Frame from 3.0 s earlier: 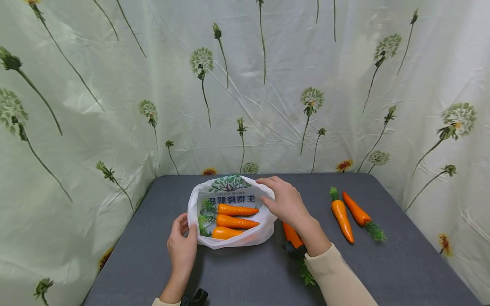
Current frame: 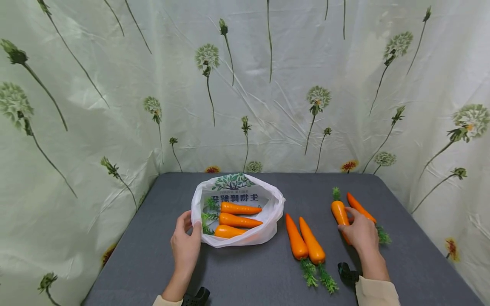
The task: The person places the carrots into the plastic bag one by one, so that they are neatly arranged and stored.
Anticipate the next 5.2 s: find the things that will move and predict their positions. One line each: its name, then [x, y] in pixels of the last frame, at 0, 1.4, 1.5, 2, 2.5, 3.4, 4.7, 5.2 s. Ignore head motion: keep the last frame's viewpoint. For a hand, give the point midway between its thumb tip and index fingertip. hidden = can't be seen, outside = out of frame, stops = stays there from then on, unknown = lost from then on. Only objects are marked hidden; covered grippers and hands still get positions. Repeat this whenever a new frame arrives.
orange carrot with green leaves: [341, 218] [332, 209] [331, 207] [320, 201] [311, 193] [287, 186] [242, 186] [237, 192]
right hand: [342, 218] [332, 207] [331, 206] [321, 200] [311, 193] [287, 187] [244, 186] [241, 193]

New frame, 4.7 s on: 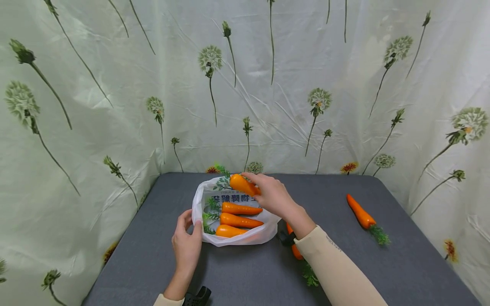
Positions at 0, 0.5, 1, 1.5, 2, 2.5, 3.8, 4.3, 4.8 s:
orange carrot with green leaves: [244, 185] [239, 192] [237, 194] [238, 197] [237, 198] [235, 197] [236, 199] stops
right hand: [246, 186] [242, 193] [239, 195] [239, 196] [237, 197] [235, 197] [233, 191] [239, 184] [270, 196]

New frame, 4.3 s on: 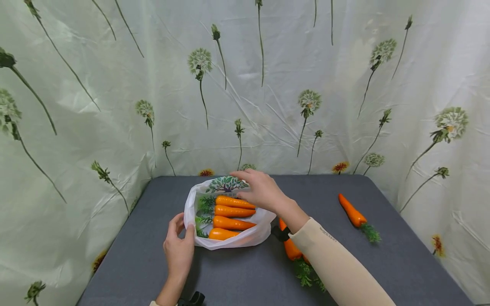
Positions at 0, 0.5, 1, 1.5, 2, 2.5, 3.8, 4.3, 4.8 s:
dark orange carrot with green leaves: [353, 212] [353, 212] [353, 212] [353, 212] [351, 210] [351, 211] [351, 213] [351, 209] [346, 205]
right hand: [231, 186] [261, 197] [308, 202] [343, 205] [350, 213] [352, 217] [354, 220] [353, 216] [348, 213]

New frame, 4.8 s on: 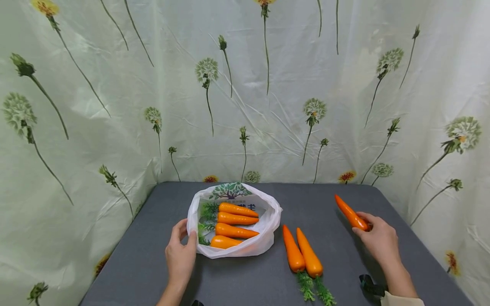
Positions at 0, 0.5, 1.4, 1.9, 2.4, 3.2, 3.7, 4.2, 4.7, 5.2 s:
dark orange carrot with green leaves: [351, 215] [341, 208] [319, 198] [300, 192] [276, 187] [247, 180] [238, 187] [235, 198] [231, 206] [227, 208]
right hand: [354, 223] [343, 214] [321, 205] [301, 197] [278, 192] [246, 185] [239, 192] [237, 203] [237, 208] [233, 210]

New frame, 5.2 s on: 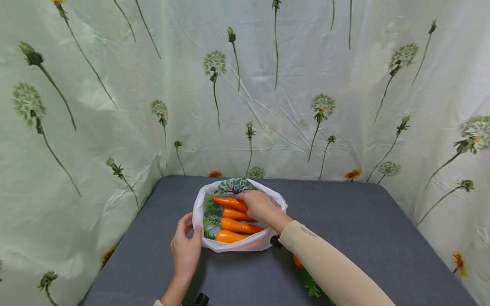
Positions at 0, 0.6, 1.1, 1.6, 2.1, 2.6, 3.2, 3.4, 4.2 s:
right hand: [239, 205] [237, 205] [229, 205] [242, 204] [267, 205] [292, 215] [305, 230] [306, 235] [308, 248]

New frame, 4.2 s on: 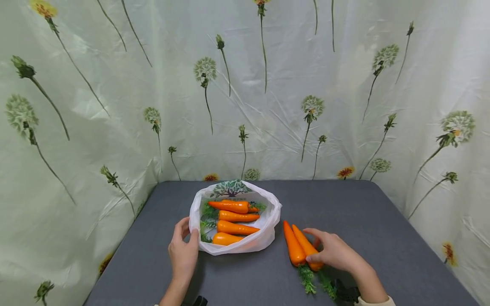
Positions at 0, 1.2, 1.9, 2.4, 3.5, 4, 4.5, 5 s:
orange carrot with green leaves: [308, 249] [312, 244] [312, 243] [308, 234] [307, 223] [302, 218] [295, 212] [286, 205]
right hand: [302, 246] [308, 245] [309, 244] [307, 239] [307, 228] [302, 223] [294, 216] [284, 209]

